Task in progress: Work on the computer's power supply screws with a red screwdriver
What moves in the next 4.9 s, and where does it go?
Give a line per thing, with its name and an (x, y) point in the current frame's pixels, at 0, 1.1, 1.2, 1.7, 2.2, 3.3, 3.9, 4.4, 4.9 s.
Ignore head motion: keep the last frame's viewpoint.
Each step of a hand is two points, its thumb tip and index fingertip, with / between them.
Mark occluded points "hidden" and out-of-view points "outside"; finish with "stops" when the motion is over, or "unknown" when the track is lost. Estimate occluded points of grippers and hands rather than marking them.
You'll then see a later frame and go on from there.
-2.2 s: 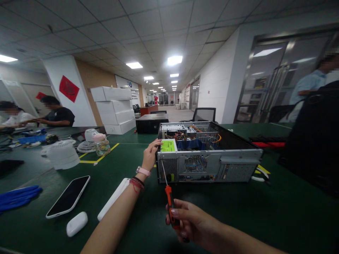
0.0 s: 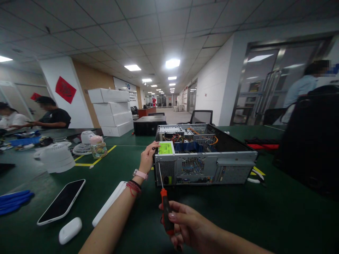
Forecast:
right hand: (169, 216)/(162, 209) (170, 217)/(157, 206) (169, 215)/(157, 208) (168, 216)/(157, 209) (168, 220)/(164, 211) (167, 223)/(164, 212) (168, 220)/(167, 213) (167, 225)/(166, 213) (167, 220)/(166, 214)

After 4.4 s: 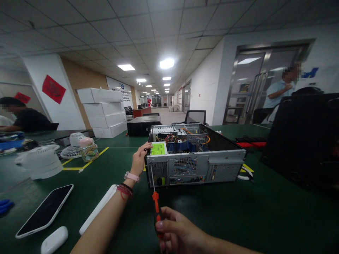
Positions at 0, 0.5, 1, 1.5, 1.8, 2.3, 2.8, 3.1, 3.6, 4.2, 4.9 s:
red and black screwdriver: (157, 207) (157, 207) (155, 207) (158, 206) (158, 206) (171, 205) stops
right hand: (158, 227)/(158, 215) (158, 223)/(158, 216) (159, 220)/(151, 216) (159, 220)/(159, 216) (159, 220)/(159, 214) (169, 217)/(163, 214) (169, 219)/(162, 215) (170, 220)/(163, 216) (169, 219)/(163, 215) (168, 219)/(164, 215) (172, 224)/(163, 214)

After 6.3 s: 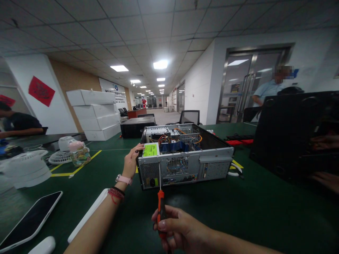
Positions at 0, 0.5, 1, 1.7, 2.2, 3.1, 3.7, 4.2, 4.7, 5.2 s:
red and black screwdriver: (161, 205) (162, 205) (162, 203) (167, 203) (170, 203) (162, 203) stops
right hand: (160, 229)/(154, 219) (162, 226)/(155, 214) (165, 212)/(152, 208) (164, 210)/(161, 218) (166, 209)/(162, 210) (162, 223)/(155, 213) (162, 220)/(151, 217) (160, 216)/(160, 216) (165, 226)/(151, 219) (160, 224)/(158, 217)

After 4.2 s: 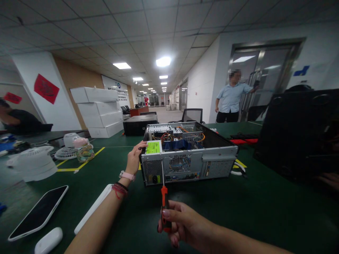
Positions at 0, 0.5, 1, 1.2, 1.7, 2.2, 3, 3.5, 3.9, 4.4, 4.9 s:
right hand: (162, 212)/(163, 212) (167, 221)/(154, 214) (163, 219)/(160, 212) (163, 217)/(159, 215) (170, 211)/(155, 211) (166, 211)/(155, 211) (170, 213)/(158, 209) (171, 222)/(154, 211) (165, 218)/(155, 213) stops

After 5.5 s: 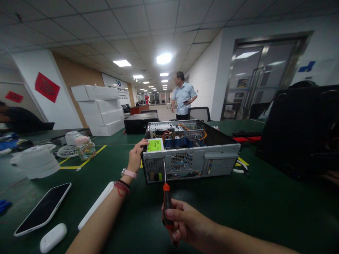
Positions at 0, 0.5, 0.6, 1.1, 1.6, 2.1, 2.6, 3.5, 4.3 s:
right hand: (166, 214)/(164, 210) (165, 215)/(166, 210) (165, 214)/(166, 210) (164, 213)/(164, 208) (164, 214)/(167, 211) (165, 210)/(168, 211) (167, 208)/(163, 210) (173, 204)/(171, 207) (176, 200)/(167, 201)

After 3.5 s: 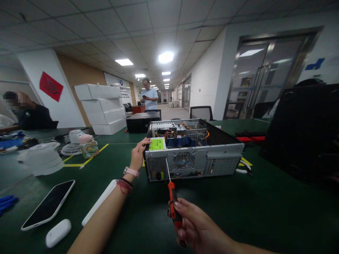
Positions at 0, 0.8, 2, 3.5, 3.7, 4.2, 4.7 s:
right hand: (175, 203)/(173, 206) (178, 199)/(169, 200) (171, 204)/(166, 204) (169, 207)/(162, 203) stops

